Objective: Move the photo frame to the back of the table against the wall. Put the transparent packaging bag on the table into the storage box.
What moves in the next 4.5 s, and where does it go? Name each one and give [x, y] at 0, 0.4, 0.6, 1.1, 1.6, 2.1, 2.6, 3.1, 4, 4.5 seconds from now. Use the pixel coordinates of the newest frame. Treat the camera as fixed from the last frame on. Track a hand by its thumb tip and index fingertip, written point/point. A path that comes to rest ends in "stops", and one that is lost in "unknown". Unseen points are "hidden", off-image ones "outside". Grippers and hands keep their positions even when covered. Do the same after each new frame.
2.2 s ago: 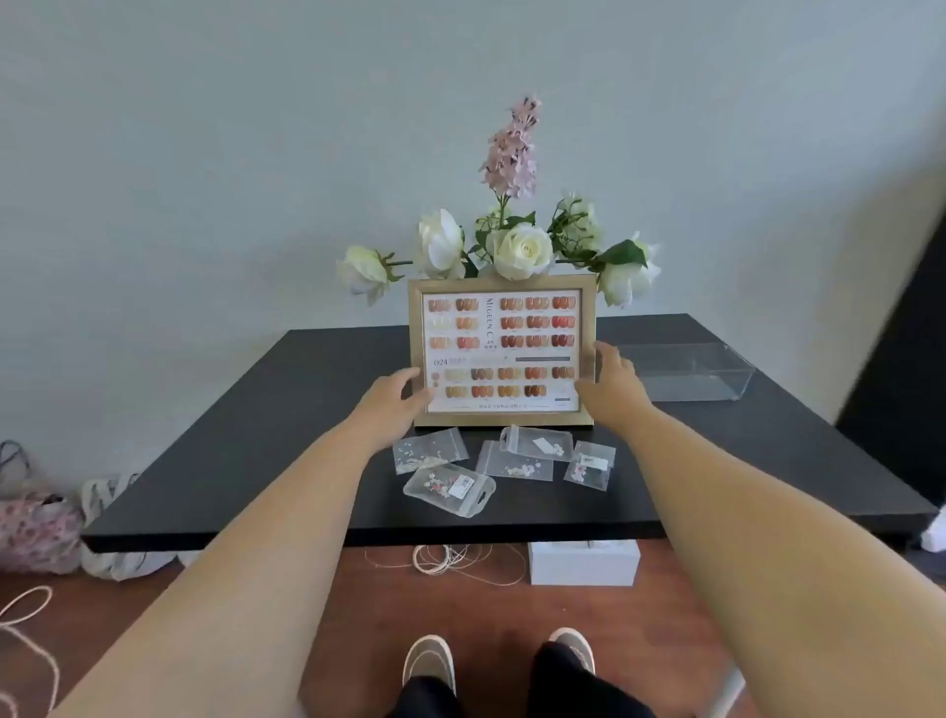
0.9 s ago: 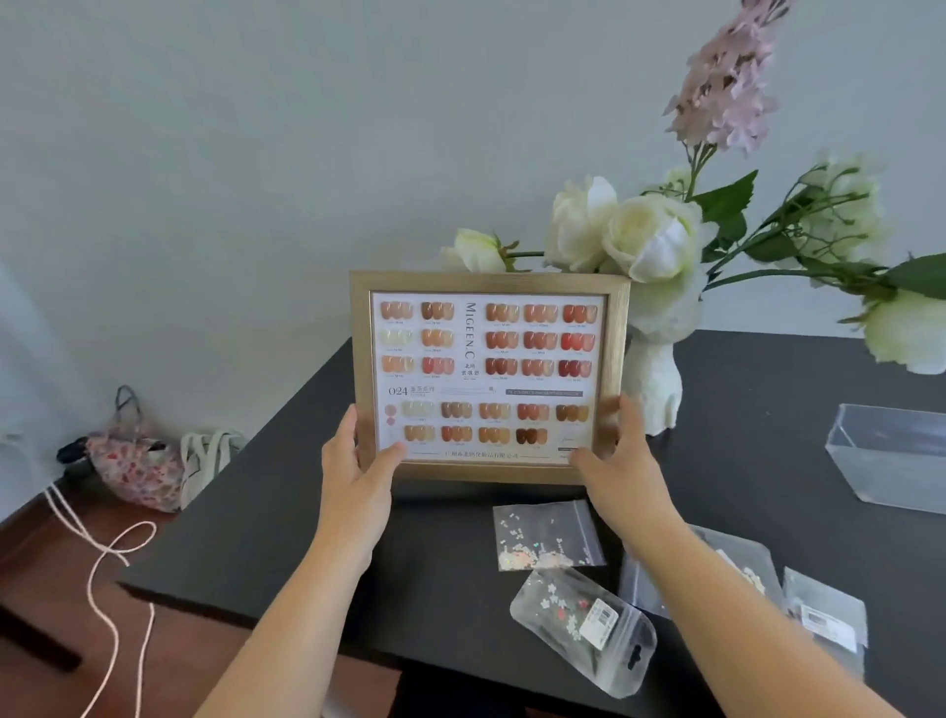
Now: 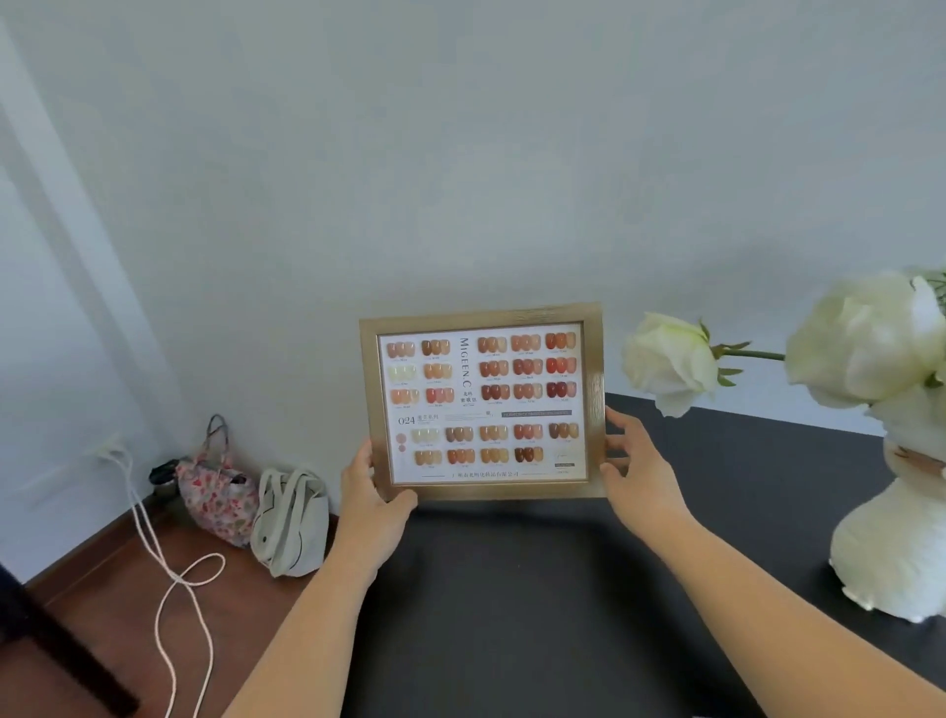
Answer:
wooden photo frame with nail color chart: [483, 403] [524, 370] [552, 369] [569, 352] [575, 357] [589, 365] stops
clear zip bag of pastel decorations: outside outside outside outside outside outside outside outside outside [732, 717]
left hand: [414, 497]/[386, 438] [464, 428]/[437, 391] [489, 416]/[457, 379] [503, 393]/[471, 360] [510, 401]/[484, 372] [525, 426]/[489, 380] [555, 479]/[527, 415] [669, 589]/[673, 569] outside/[758, 709] outside
right hand: [601, 466]/[604, 413] [625, 429]/[623, 408] [645, 434]/[648, 412] [653, 419]/[654, 413] [666, 435]/[667, 430] [682, 451]/[690, 418] [686, 476]/[718, 419] [726, 552]/[710, 527] outside outside

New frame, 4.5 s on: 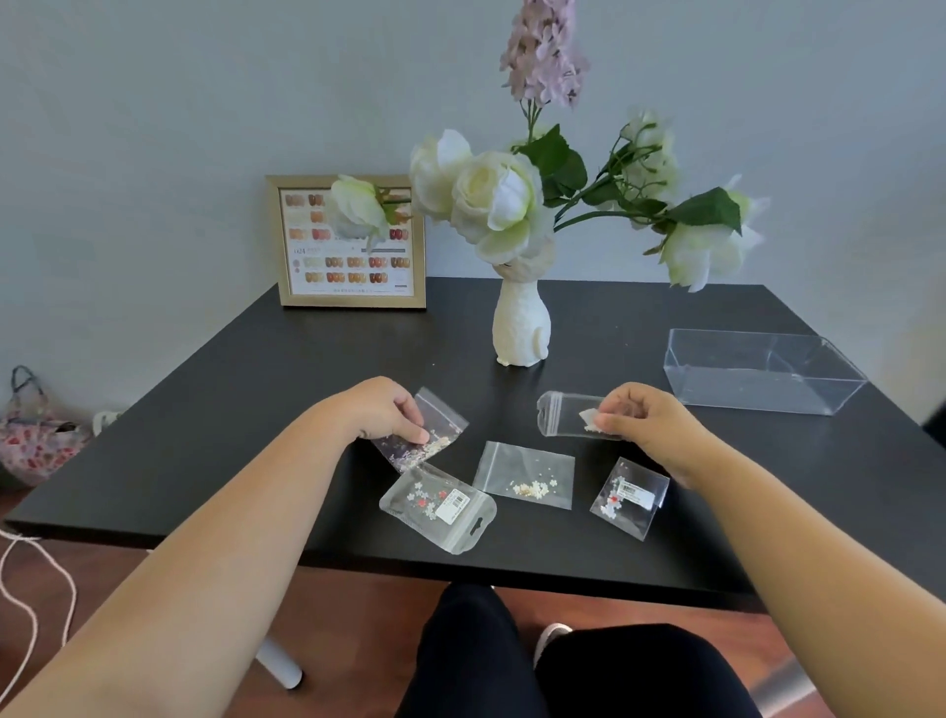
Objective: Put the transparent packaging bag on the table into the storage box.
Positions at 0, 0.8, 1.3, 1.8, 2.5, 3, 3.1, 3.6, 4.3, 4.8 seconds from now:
clear zip bag of pastel decorations: [423, 429] [718, 353] [753, 378] [726, 386] [726, 386] [726, 386] [726, 386] [726, 386] hidden hidden
clear hang-tab bag with white label: [578, 416] [809, 328] [800, 367] [803, 387] [803, 387] [803, 387] [803, 387] [803, 387] hidden hidden
clear zip bag of white decorations: [525, 475] [525, 475] hidden hidden [538, 477] [542, 453] [548, 446] [680, 394] [774, 330] [766, 356]
small clear bag of colorful charms: [630, 497] [630, 497] [630, 497] [630, 497] [638, 498] [671, 485] [684, 480] [805, 335] hidden hidden
left hand: [430, 439]/[422, 430] [697, 336]/[713, 335] [756, 336]/[772, 330] [736, 346]/[728, 330] [566, 493]/[565, 446] [554, 487]/[547, 429] [559, 477]/[555, 427] [674, 387]/[698, 387] [770, 318]/[783, 306] [760, 325]/[780, 327]
right hand: [593, 422]/[602, 417] [838, 328]/[848, 328] [846, 356]/[831, 337] [848, 377]/[847, 350] [653, 507]/[619, 450] [675, 497]/[658, 468] [687, 490]/[673, 464] [842, 324]/[812, 321] [848, 362]/[824, 346] [846, 370]/[818, 370]

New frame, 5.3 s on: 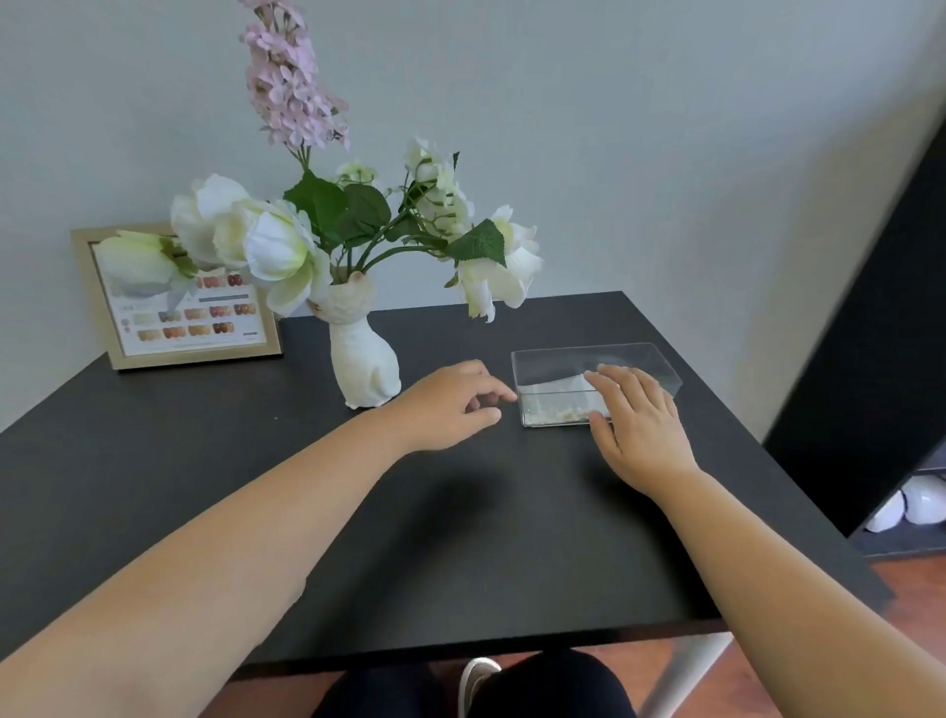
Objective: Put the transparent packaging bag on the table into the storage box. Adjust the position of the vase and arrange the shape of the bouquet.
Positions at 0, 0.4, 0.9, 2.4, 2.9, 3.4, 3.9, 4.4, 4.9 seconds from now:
clear hang-tab pouch of flower charms: [215, 592] [215, 592] [220, 597] [610, 358] [587, 393] stops
left hand: [498, 410]/[515, 402] [332, 528]/[346, 486] [258, 617]/[273, 549] [579, 346]/[602, 324] [565, 370]/[564, 357] [546, 392]/[540, 359] [435, 450]/[433, 408] [334, 415]/[329, 394] [345, 395]/[345, 357]
right hand: [600, 413]/[596, 378] [573, 427]/[566, 386] [546, 440]/[544, 385] [635, 433]/[639, 380] [636, 430]/[644, 375] [638, 431]/[647, 378] [587, 435]/[566, 400] [429, 412]/[428, 394] [377, 382]/[392, 356]

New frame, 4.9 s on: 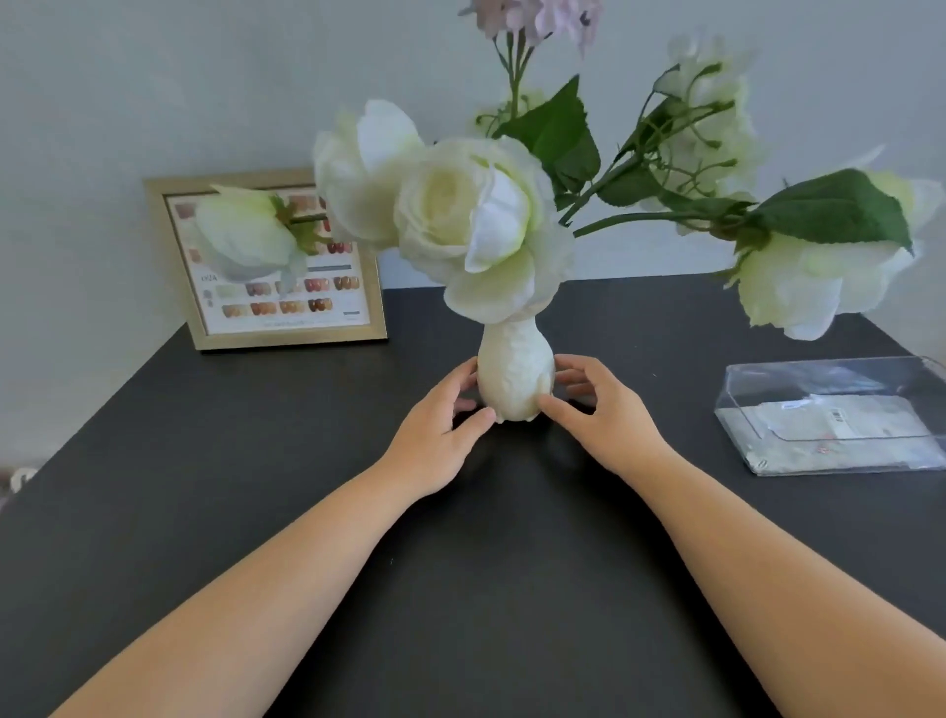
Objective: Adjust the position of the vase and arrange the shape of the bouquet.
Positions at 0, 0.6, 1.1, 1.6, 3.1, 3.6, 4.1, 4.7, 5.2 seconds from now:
white cat-shaped vase: [514, 360] [516, 358] [518, 360] [509, 357] [511, 357] [499, 312] [498, 285] stops
bouquet of white roses and pink flowers: [517, 185] [524, 185] [537, 178] [533, 165] [542, 175] [522, 152] [517, 137] [511, 113] [507, 93]
left hand: [495, 411]/[488, 357] [488, 419]/[483, 362] [491, 421]/[487, 366] [281, 286]/[286, 253] [500, 390]/[488, 340] [499, 334]/[484, 290] [492, 304]/[476, 267] [419, 211]/[410, 190] [472, 157]/[439, 79]
right hand: [540, 398]/[550, 359] [563, 392]/[548, 363] [558, 399]/[556, 355] [664, 227]/[648, 209] [528, 368]/[538, 329] [507, 321]/[521, 288] [512, 306]/[522, 275] [591, 202]/[612, 178] [536, 142]/[554, 87]

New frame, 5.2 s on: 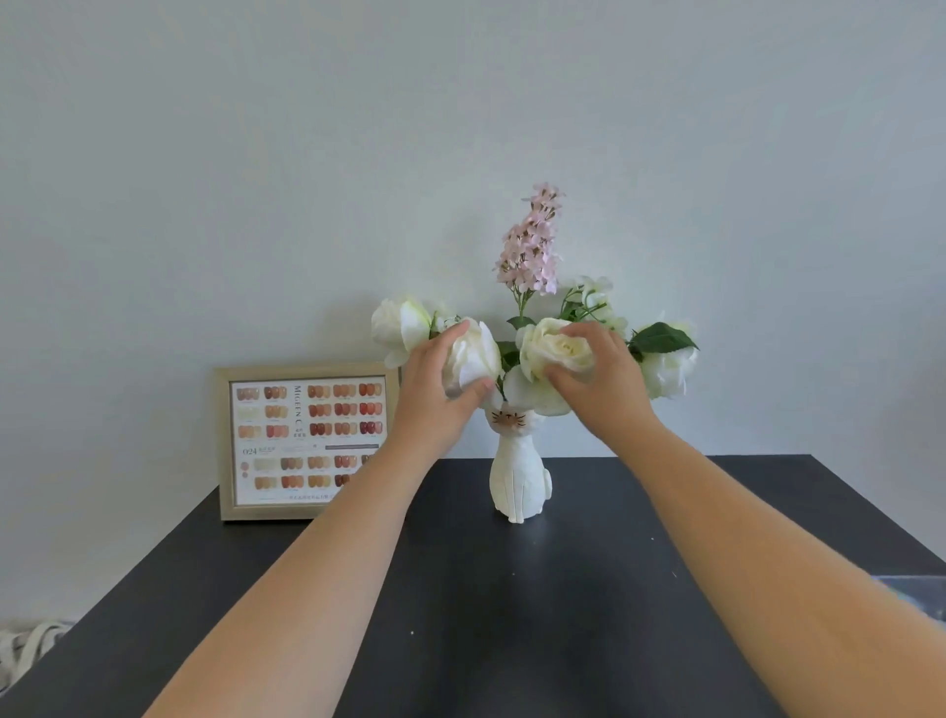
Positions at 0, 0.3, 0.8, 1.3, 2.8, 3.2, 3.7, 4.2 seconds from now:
bouquet of white roses and pink flowers: [520, 329] [520, 321] [516, 332] [518, 343] stops
left hand: [491, 379]/[467, 322] [502, 355]/[490, 311] [492, 354]/[480, 323] [392, 363]/[361, 341] [461, 340]/[465, 338] [411, 327]/[411, 313] [436, 310]/[470, 331] [419, 304]/[452, 311]
right hand: [544, 369]/[557, 332] [544, 311]/[549, 285] [538, 332]/[533, 317] [659, 328]/[679, 303] [545, 317]/[553, 327] [583, 291]/[567, 284] [539, 318]/[537, 325] [534, 294]/[545, 250]

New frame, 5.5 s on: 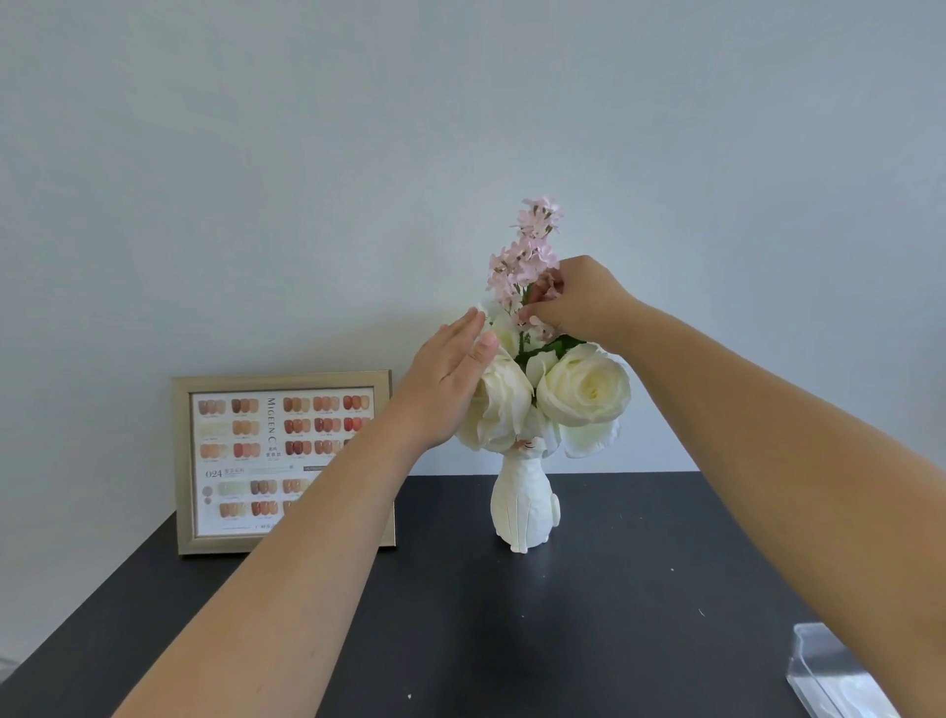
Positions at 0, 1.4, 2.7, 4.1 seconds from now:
left hand: [486, 332]/[482, 308] [460, 360]/[467, 379] [517, 422]/[491, 346] [458, 340]/[441, 328]
right hand: [527, 315]/[539, 312] [574, 351]/[576, 341] [560, 417]/[575, 358] [623, 329]/[613, 320]

